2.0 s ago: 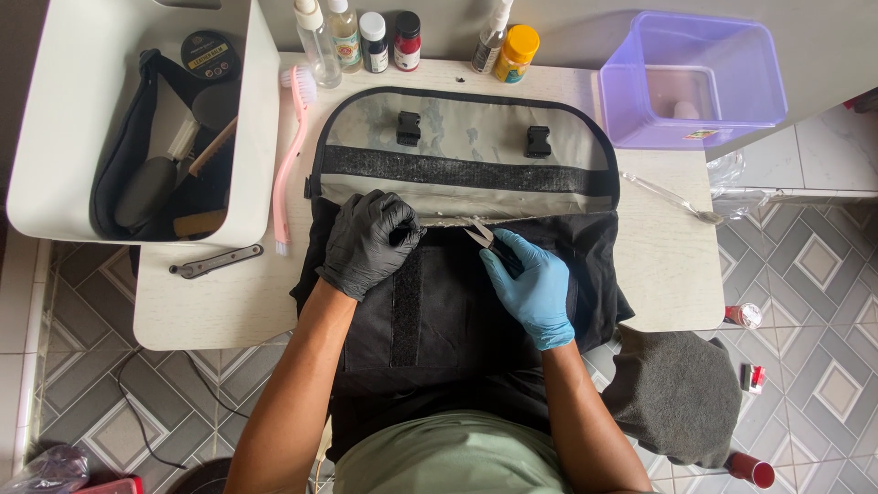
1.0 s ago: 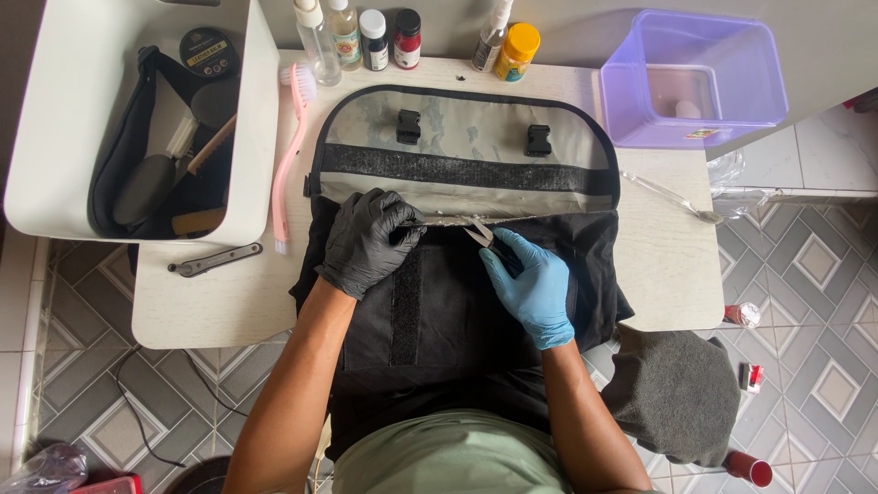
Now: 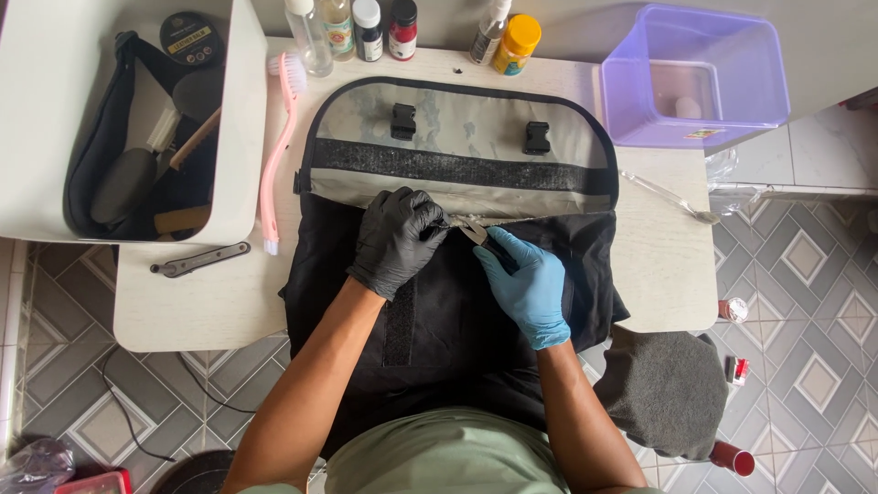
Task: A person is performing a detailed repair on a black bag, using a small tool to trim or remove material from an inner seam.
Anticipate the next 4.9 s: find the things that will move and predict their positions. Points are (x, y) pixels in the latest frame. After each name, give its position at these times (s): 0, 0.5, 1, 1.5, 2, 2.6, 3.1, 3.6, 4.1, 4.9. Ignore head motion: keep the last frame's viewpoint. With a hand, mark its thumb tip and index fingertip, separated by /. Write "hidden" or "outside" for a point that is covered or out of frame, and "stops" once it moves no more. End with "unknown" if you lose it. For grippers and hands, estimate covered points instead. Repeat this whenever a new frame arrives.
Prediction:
thread snips: (484, 240) (488, 238) (484, 238) (480, 240) (476, 239) (472, 237) (469, 236) (466, 235) stops
left hand: (445, 222)/(437, 224) (445, 223)/(437, 223) (447, 225)/(438, 223) (447, 225)/(438, 224) (445, 223)/(441, 215) (442, 225)/(444, 209) (444, 221)/(444, 208) (442, 223)/(444, 207) (440, 225)/(443, 207) (444, 222)/(448, 196)
right hand: (479, 253)/(491, 230) (483, 250)/(492, 227) (480, 250)/(490, 229) (474, 251)/(482, 228) (472, 250)/(480, 227) (468, 250)/(475, 228) (466, 247)/(472, 225) (462, 248)/(469, 225) stops

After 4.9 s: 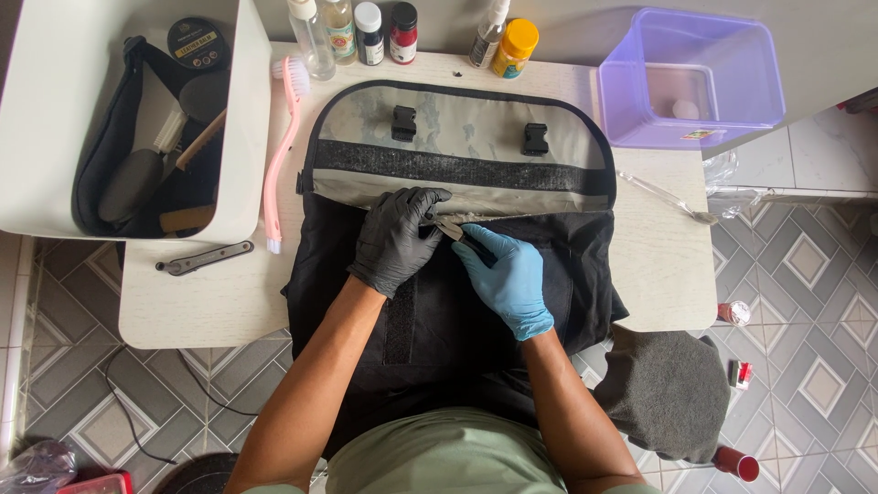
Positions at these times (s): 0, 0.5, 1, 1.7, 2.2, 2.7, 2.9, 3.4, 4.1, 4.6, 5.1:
thread snips: (461, 236) (474, 237) (508, 231) stops
left hand: (444, 221)/(447, 196) (442, 224)/(443, 214) (445, 223)/(433, 223) (445, 226)/(441, 220) (431, 214)/(433, 210) (443, 227)/(435, 223) (440, 230)/(436, 222) (436, 229)/(437, 218) (434, 221)/(436, 207) (422, 210)/(422, 195) (439, 224)/(443, 201)
right hand: (459, 248)/(465, 225) (470, 246)/(477, 225) (503, 242)/(515, 223) (498, 245)/(512, 224) stops

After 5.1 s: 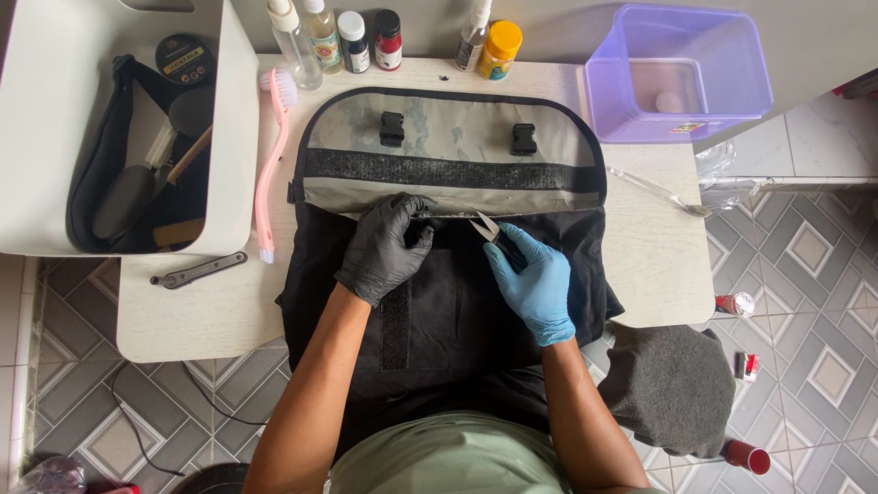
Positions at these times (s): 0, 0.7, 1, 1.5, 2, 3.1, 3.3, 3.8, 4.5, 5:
thread snips: (495, 236) (458, 237) (446, 230) (450, 233) (450, 233) (421, 239) (379, 218) (402, 237) (401, 247) (418, 238)
left hand: (429, 227)/(432, 205) (425, 220)/(420, 213) (424, 225)/(420, 199) (426, 229)/(420, 197) (428, 228)/(419, 199) (446, 246)/(449, 234) (387, 216)/(403, 218) (408, 231)/(408, 234) (405, 242)/(402, 243) (408, 236)/(407, 235)
right hand: (487, 248)/(501, 228) (454, 251)/(462, 230) (442, 242)/(453, 225) (446, 245)/(456, 229) (448, 247)/(456, 231) (433, 280)/(440, 211) (464, 251)/(478, 198) (486, 251)/(483, 247) (425, 223)/(420, 208) (496, 224)/(494, 217)

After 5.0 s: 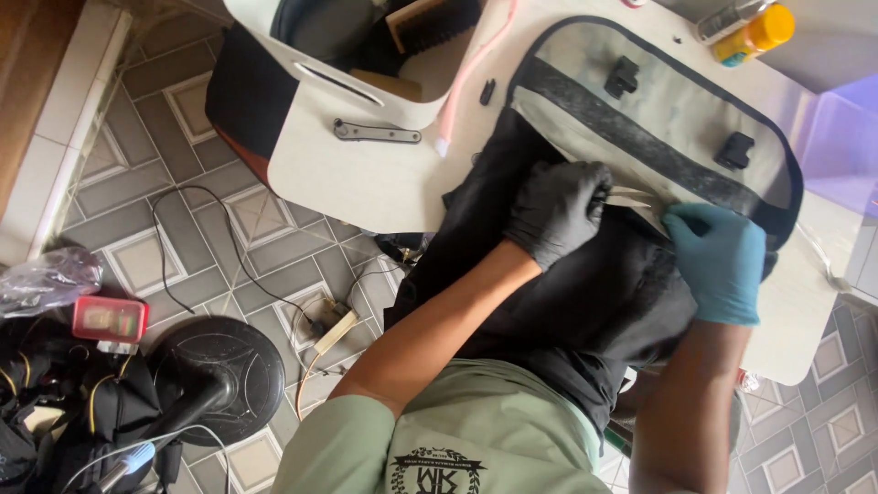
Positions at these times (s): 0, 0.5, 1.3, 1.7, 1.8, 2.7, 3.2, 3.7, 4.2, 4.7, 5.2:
thread snips: (612, 198) (629, 216) (625, 217) (622, 219) (622, 223) (614, 225) (609, 224) (610, 221) (612, 221) (612, 222) (663, 206)
black bag with camouflage-lined flap: (610, 224) (619, 238) (622, 234) (622, 231) (628, 233) (628, 242) (630, 243) (631, 243) (626, 240) (631, 241) (675, 246)
left hand: (601, 191)/(601, 189) (607, 213)/(608, 205) (606, 213)/(613, 200) (613, 214)/(619, 196) (621, 222)/(617, 208) (614, 221)/(617, 214) (613, 222)/(610, 218) (611, 216)/(613, 216) (615, 216)/(610, 218) (612, 219)/(613, 217) (675, 218)/(681, 212)
right hand: (672, 217)/(670, 209) (677, 238)/(674, 233) (665, 241)/(646, 215) (657, 267)/(653, 264) (678, 268)/(676, 263) (672, 236)/(675, 229) (652, 245)/(660, 244) (661, 242)/(669, 235) (652, 240)/(658, 241) (742, 263)/(740, 265) (854, 341)/outside

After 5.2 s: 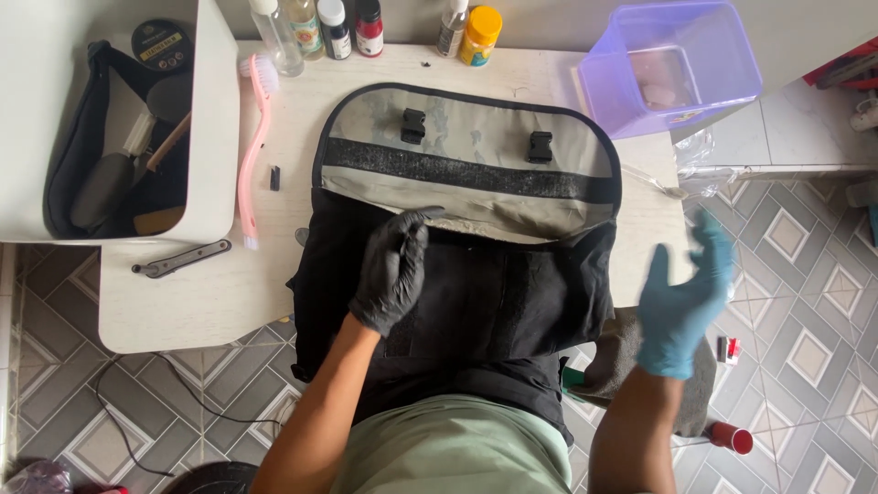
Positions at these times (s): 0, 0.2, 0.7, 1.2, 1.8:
thread snips: (420, 220) (458, 288) (640, 248) (610, 265) (521, 188)
left hand: (425, 228)/(447, 214) (452, 254)/(452, 226) (487, 304)/(448, 251) (417, 277)/(394, 224) (404, 246)/(403, 199)
right hand: (663, 248)/(696, 212) (512, 300)/(516, 278) (616, 258)/(606, 253) (602, 277)/(592, 272) (520, 203)/(526, 194)

